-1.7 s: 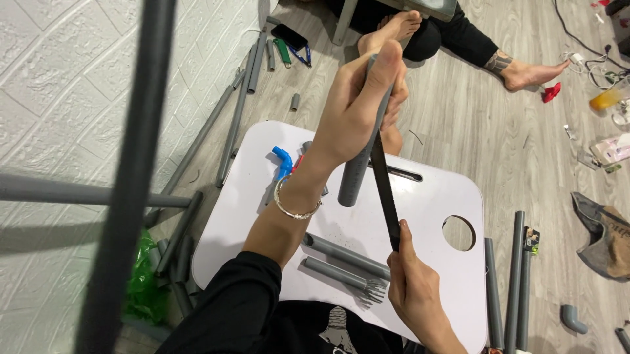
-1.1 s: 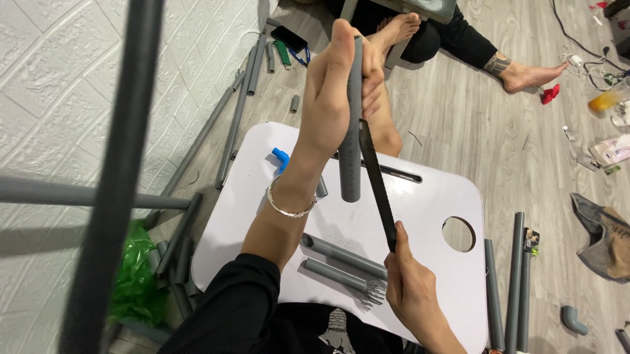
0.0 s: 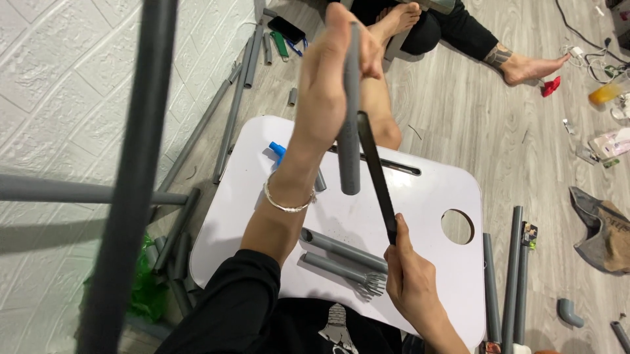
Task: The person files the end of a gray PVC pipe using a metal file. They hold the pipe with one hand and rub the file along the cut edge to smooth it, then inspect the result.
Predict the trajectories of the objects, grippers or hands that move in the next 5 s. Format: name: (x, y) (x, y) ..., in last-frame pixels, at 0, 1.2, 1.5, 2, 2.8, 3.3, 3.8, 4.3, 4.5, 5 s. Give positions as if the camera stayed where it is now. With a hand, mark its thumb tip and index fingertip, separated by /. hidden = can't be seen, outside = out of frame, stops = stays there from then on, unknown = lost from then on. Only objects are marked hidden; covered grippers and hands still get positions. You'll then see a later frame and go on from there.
gray PVC pipe: (349, 110) (377, 129) (382, 128) (359, 110) (359, 113) (341, 104) (341, 105) (362, 106) (358, 107) (359, 112)
flat serrated metal file with black handle: (379, 182) (387, 181) (391, 181) (380, 177) (380, 175) (376, 175) (373, 177) (381, 165) (376, 170) (379, 171)
left hand: (336, 18)/(360, 75) (382, 39)/(394, 98) (388, 40)/(423, 85) (339, 16)/(367, 80) (341, 24)/(376, 75) (314, 9)/(343, 71) (308, 18)/(346, 59) (336, 11)/(368, 66) (331, 12)/(368, 66) (341, 30)/(377, 77)
right hand: (396, 254)/(404, 223) (399, 249)/(409, 218) (401, 248)/(413, 217) (397, 252)/(406, 220) (394, 246)/(404, 213) (398, 244)/(403, 211) (392, 250)/(399, 215) (394, 241)/(404, 211) (394, 243)/(401, 215) (399, 243)/(403, 219)

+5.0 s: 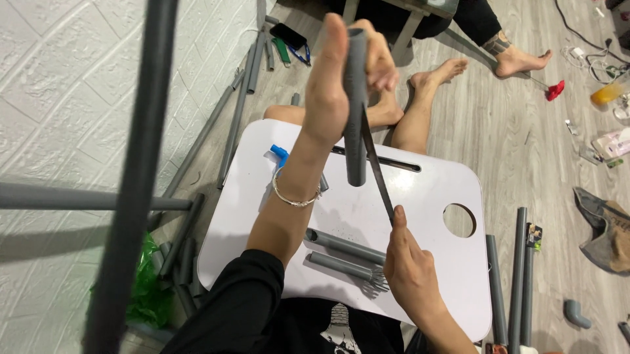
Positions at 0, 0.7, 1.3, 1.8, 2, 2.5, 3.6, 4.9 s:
gray PVC pipe: (354, 109) (376, 114) (362, 109) (349, 113) (346, 105) (351, 101) stops
left hand: (334, 27)/(372, 74) (367, 34)/(398, 82) (332, 32)/(375, 78) (309, 34)/(361, 86) (304, 26)/(355, 72) (311, 13)/(358, 62) (333, 21)/(375, 65) (309, 15)/(354, 63)

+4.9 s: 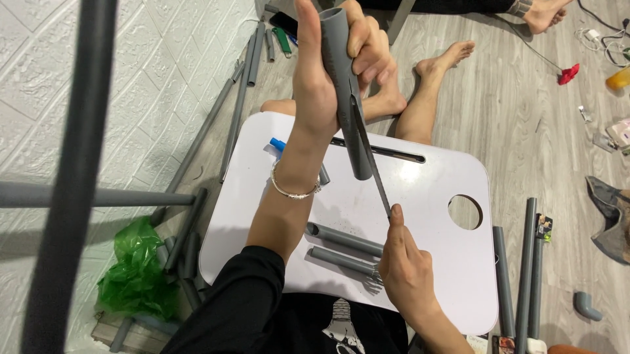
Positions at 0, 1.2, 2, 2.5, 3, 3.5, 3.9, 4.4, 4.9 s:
gray PVC pipe: (348, 96) (363, 106) (381, 110) (370, 105) (356, 102) (375, 111) (362, 103) (364, 107) (376, 110)
flat serrated metal file with black handle: (373, 165) (382, 166) (392, 168) (387, 168) (380, 172) (387, 174) (382, 172) (388, 179) (392, 175)
left hand: (299, 5)/(350, 55) (344, 19)/(386, 63) (377, 27)/(407, 73) (351, 13)/(386, 67) (331, 8)/(374, 58) (364, 22)/(401, 74) (330, 4)/(374, 60) (327, 9)/(377, 62) (357, 16)/(397, 71)
right hand: (402, 240)/(398, 215) (396, 237)/(404, 208) (398, 236)/(411, 205) (399, 241)/(411, 212) (397, 246)/(407, 215) (400, 242)/(409, 212) (398, 248)/(408, 220) (402, 250)/(412, 224) (403, 247)/(414, 220)

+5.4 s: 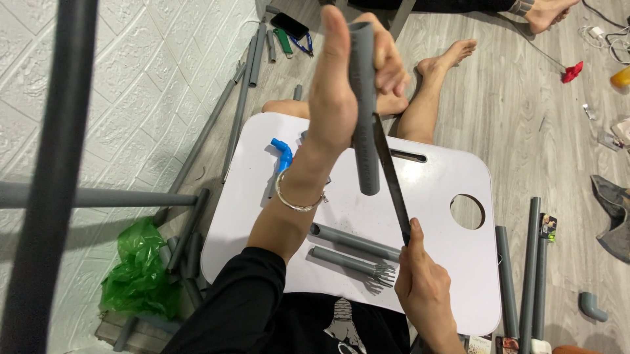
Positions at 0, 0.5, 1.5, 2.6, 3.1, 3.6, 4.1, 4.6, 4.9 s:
gray PVC pipe: (364, 110) (369, 114) (366, 112) (370, 90) (429, 146) (426, 149) (420, 181) (427, 268) (408, 191)
flat serrated metal file with black handle: (393, 182) (395, 183) (394, 184) (446, 172) (437, 170) (515, 141) (524, 136) (595, 228) (510, 137)
left hand: (332, 23)/(382, 67) (340, 26)/(389, 71) (335, 29)/(385, 73) (322, 19)/(357, 38) (410, 148)/(397, 128) (381, 167)/(370, 140) (375, 200)/(369, 175) (370, 293)/(378, 251) (373, 188)/(392, 185)
right hand: (405, 255)/(417, 229) (408, 252)/(420, 226) (413, 255)/(421, 225) (441, 244)/(459, 211) (427, 231)/(452, 204) (470, 214)/(488, 197) (472, 180)/(469, 167) (509, 282)/(499, 255) (454, 182)/(453, 167)

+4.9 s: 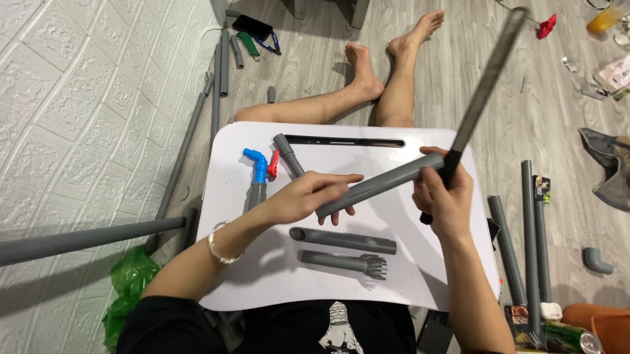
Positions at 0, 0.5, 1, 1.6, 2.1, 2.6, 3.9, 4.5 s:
gray PVC pipe: (380, 184) (326, 127) (329, 129) (334, 138) (342, 146) (338, 142) (328, 107) (325, 132)
flat serrated metal file with black handle: (474, 113) (394, 112) (386, 123) (378, 135) (368, 131) (359, 129) (352, 154) (365, 167)
left hand: (343, 188)/(364, 180) (329, 149)/(337, 135) (330, 152)/(341, 138) (333, 157)/(344, 146) (339, 162)/(349, 153) (341, 159)/(344, 152) (323, 145)/(322, 111) (318, 156)/(315, 129)
right hand: (425, 167)/(422, 152) (400, 157)/(387, 153) (393, 163)/(393, 146) (386, 172)/(387, 155) (381, 171)/(382, 147) (378, 171)/(375, 148) (378, 175)/(374, 159) (390, 182)/(386, 171)

